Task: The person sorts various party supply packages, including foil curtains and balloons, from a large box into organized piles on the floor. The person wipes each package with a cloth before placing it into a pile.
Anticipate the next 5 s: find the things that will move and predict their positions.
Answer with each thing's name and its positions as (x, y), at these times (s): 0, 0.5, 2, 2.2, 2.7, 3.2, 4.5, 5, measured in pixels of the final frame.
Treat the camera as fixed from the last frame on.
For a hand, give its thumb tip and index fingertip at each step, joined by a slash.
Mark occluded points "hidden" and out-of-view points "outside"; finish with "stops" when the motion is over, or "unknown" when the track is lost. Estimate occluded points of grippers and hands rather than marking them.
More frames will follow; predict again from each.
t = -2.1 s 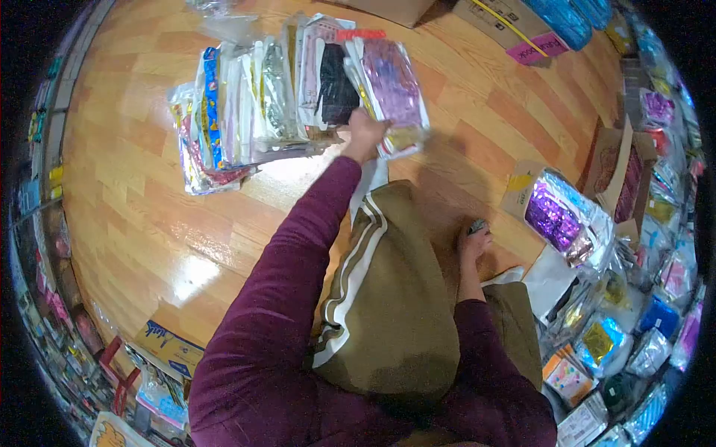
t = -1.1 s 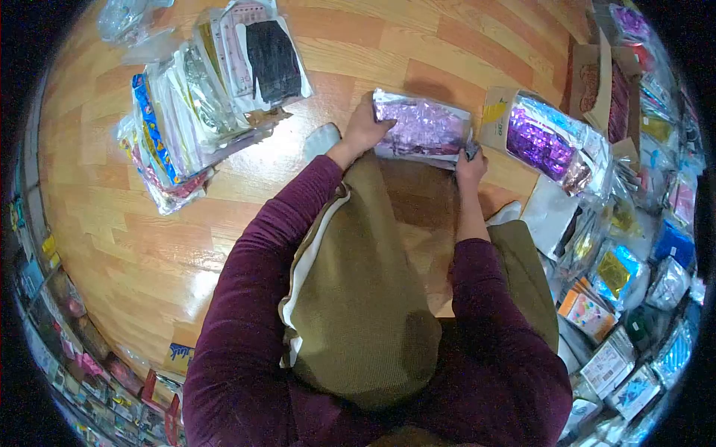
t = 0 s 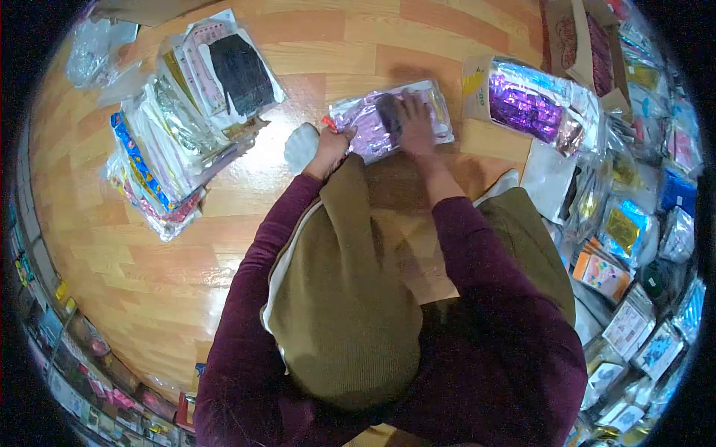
gray wiping cloth: (389, 112) (360, 93) (461, 140) (461, 139) (363, 111) (425, 76) (339, 102) (414, 74)
lilac foil curtain package: (386, 121) (388, 115) (383, 93) (398, 89) (391, 103) (377, 115) (338, 25) (338, 25)
blue foil curtain package: (338, 100) (338, 100) (338, 100) (338, 100) (338, 100) (338, 100) (378, 96) (365, 102)
left hand: (355, 131)/(352, 130) (351, 131)/(351, 128) (333, 113)/(344, 94) (345, 105)/(346, 96) (340, 126)/(340, 120) (335, 123)/(335, 117) (320, 119)/(316, 118) (315, 122)/(314, 119)
right hand: (397, 126)/(395, 98) (377, 134)/(364, 113) (449, 157)/(462, 148) (453, 157)/(466, 148) (374, 143)/(368, 124) (422, 97)/(417, 78) (354, 131)/(352, 111) (418, 95)/(417, 84)

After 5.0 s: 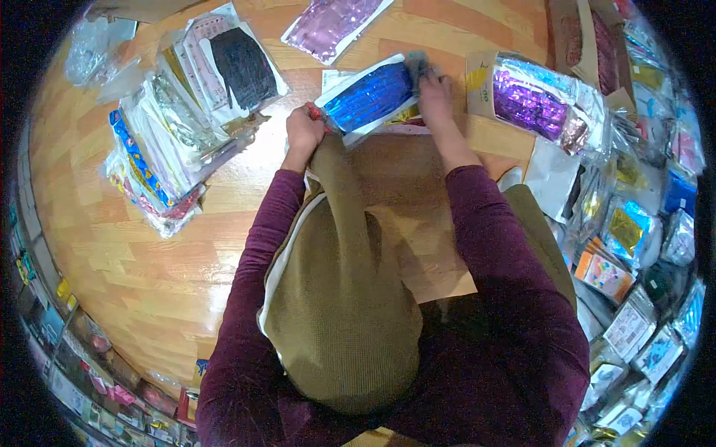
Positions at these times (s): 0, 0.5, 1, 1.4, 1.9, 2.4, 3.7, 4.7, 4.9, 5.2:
gray wiping cloth: (417, 69) (471, 114) (324, 111) (369, 71) (464, 94) (453, 126) (349, 107) (352, 107) (398, 94) (453, 107)
blue foil curtain package: (367, 97) (391, 94) (372, 94) (357, 108) (366, 98) (345, 36) stops
gold foil curtain package: (407, 113) (407, 113) (407, 113) (407, 113) (407, 113) (407, 113) (392, 117) (394, 112) (380, 116) (380, 115)
left hand: (316, 117)/(315, 114) (365, 134)/(375, 126) (336, 146)/(336, 145) (337, 145)/(339, 145) (326, 125)/(331, 118) (286, 51)/(271, 54) (343, 126)/(336, 121) (338, 131)/(333, 127) (345, 130)/(337, 125) (336, 129)/(332, 120)
right hand: (421, 91)/(420, 79) (477, 113)/(479, 105) (352, 133)/(342, 120) (389, 94)/(379, 78) (466, 99)/(468, 89) (453, 131)/(460, 124) (355, 136)/(350, 116) (366, 132)/(356, 117) (409, 119)/(404, 103) (450, 133)/(453, 113)

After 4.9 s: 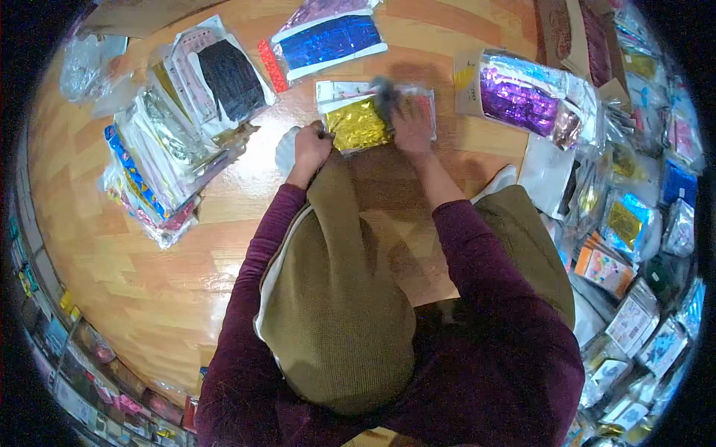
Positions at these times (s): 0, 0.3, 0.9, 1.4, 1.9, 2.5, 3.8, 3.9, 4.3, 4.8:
gray wiping cloth: (385, 98) (442, 108) (446, 122) (441, 119) (332, 112) (450, 117) (324, 126) (359, 100) (416, 113) (421, 132)
gold foil curtain package: (365, 122) (365, 121) (357, 84) (319, 34) stops
red foil curtain package: (422, 110) (422, 110) (422, 110) (422, 110) (395, 120) (381, 122) (359, 110) (351, 119) (353, 119) (300, 45)
left hand: (333, 136)/(325, 132) (324, 137)/(320, 128) (330, 102)/(330, 89) (328, 97)/(316, 88) (335, 131)/(332, 129) (334, 130)/(327, 123) (316, 157)/(322, 150) (315, 156)/(324, 146) (306, 145)/(310, 128) (248, 55)/(241, 52)
right hand: (397, 122)/(391, 106) (440, 134)/(442, 114) (433, 149)/(444, 129) (432, 145)/(440, 124) (350, 134)/(349, 114) (447, 146)/(448, 129) (352, 145)/(340, 129) (380, 125)/(370, 107) (414, 135)/(416, 118) (427, 154)/(426, 139)

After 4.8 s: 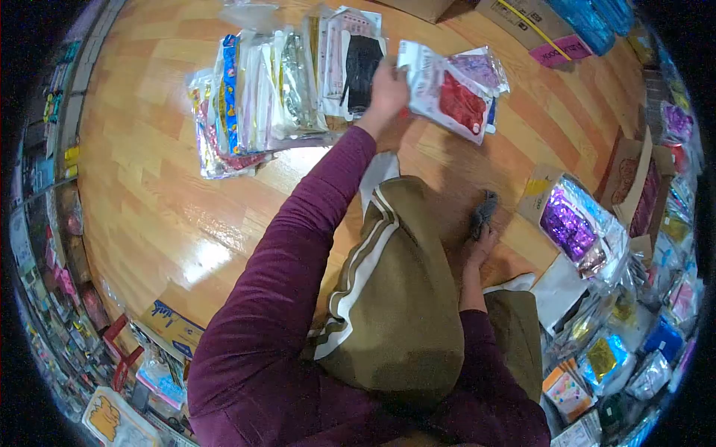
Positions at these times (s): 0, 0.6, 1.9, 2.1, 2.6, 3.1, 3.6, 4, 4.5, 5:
gray wiping cloth: (483, 213) (482, 213) (482, 209) (480, 208) (496, 230) (503, 187) (502, 181) (458, 165) (519, 193) (509, 188)
red foil curtain package: (447, 94) (433, 106) stops
black foil curtain package: (362, 72) (379, 58) (327, 55) (394, 103) (469, 181) (465, 181) (455, 179) (472, 179) (464, 169) (458, 147)
left hand: (405, 72)/(399, 65) (371, 92)/(348, 84) (324, 63)/(324, 74) (382, 111)/(383, 122) (433, 156)/(427, 153) (436, 171)/(436, 171) (422, 172)/(424, 169) (427, 175)/(428, 171) (433, 163)/(437, 156) (408, 158)/(421, 150)
right hand: (478, 233)/(484, 221) (474, 229)/(483, 222) (471, 228)/(479, 219) (471, 225)/(480, 218) (489, 244)/(496, 242) (483, 208)/(494, 200) (487, 198)/(491, 190) (461, 190)/(465, 174) (506, 212)/(514, 198) (489, 200)/(509, 188)

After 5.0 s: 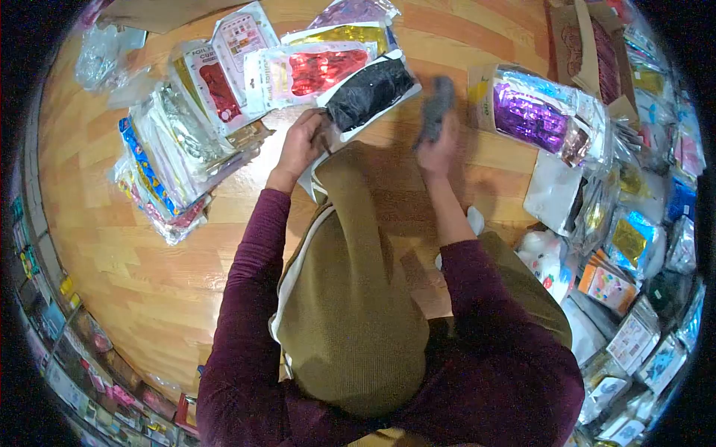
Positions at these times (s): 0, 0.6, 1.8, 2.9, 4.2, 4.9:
gray wiping cloth: (435, 110) (419, 89) (440, 118) (444, 139) stops
lilac foil curtain package: (354, 13) (354, 13) (347, 15) (400, 101) hidden hidden
red foil curtain package: (312, 74) (312, 74) (365, 96) hidden hidden hidden
black foil curtain package: (369, 94) (368, 95) (350, 73) (394, 132) (581, 123) (539, 110)
left hand: (319, 134)/(326, 120) (320, 126)/(322, 121) (323, 63)/(306, 29) (356, 115)/(370, 98) (368, 163)/(365, 159) (368, 158)/(364, 155)
right hand: (425, 131)/(441, 109) (415, 119)/(416, 100) (429, 148)/(441, 128) (439, 89)/(445, 86) (580, 129)/(593, 131) (529, 116)/(540, 121)

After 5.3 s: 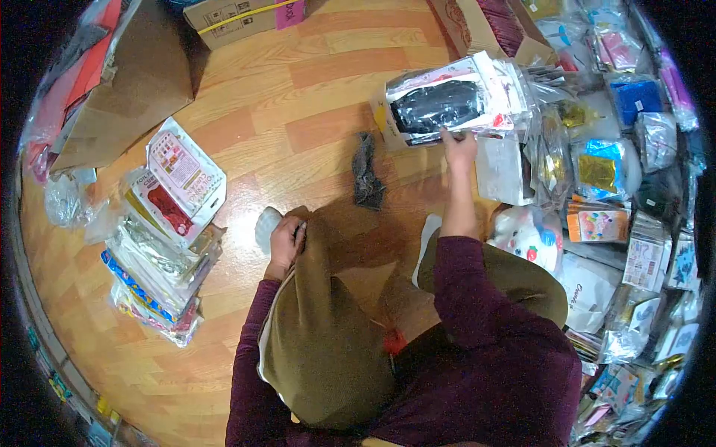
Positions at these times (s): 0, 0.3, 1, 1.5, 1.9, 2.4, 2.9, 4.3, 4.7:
gray wiping cloth: (366, 173) (366, 173) (366, 173) (366, 173) (369, 157) (374, 150) (377, 156) (341, 115) (368, 150)
red fringe curtain package with printed white back: (186, 169) (186, 169) (186, 169) (186, 169) (188, 166) (281, 179) (307, 167) (280, 180) (292, 169)
left hand: (304, 224)/(300, 223) (305, 225)/(301, 225) (304, 224)/(302, 222) (211, 215)/(194, 215) (204, 186)/(179, 199) (315, 204)/(320, 204) (264, 181)/(249, 179) (263, 220)/(261, 215) (253, 219)/(257, 210)
right hand: (447, 129)/(457, 132) (442, 123)/(444, 116) (408, 123)/(407, 115) (378, 132)/(378, 120) (348, 194)/(351, 170) (352, 182)/(358, 161) (360, 178)/(367, 162) (347, 147)/(340, 130) (366, 148)/(365, 138)

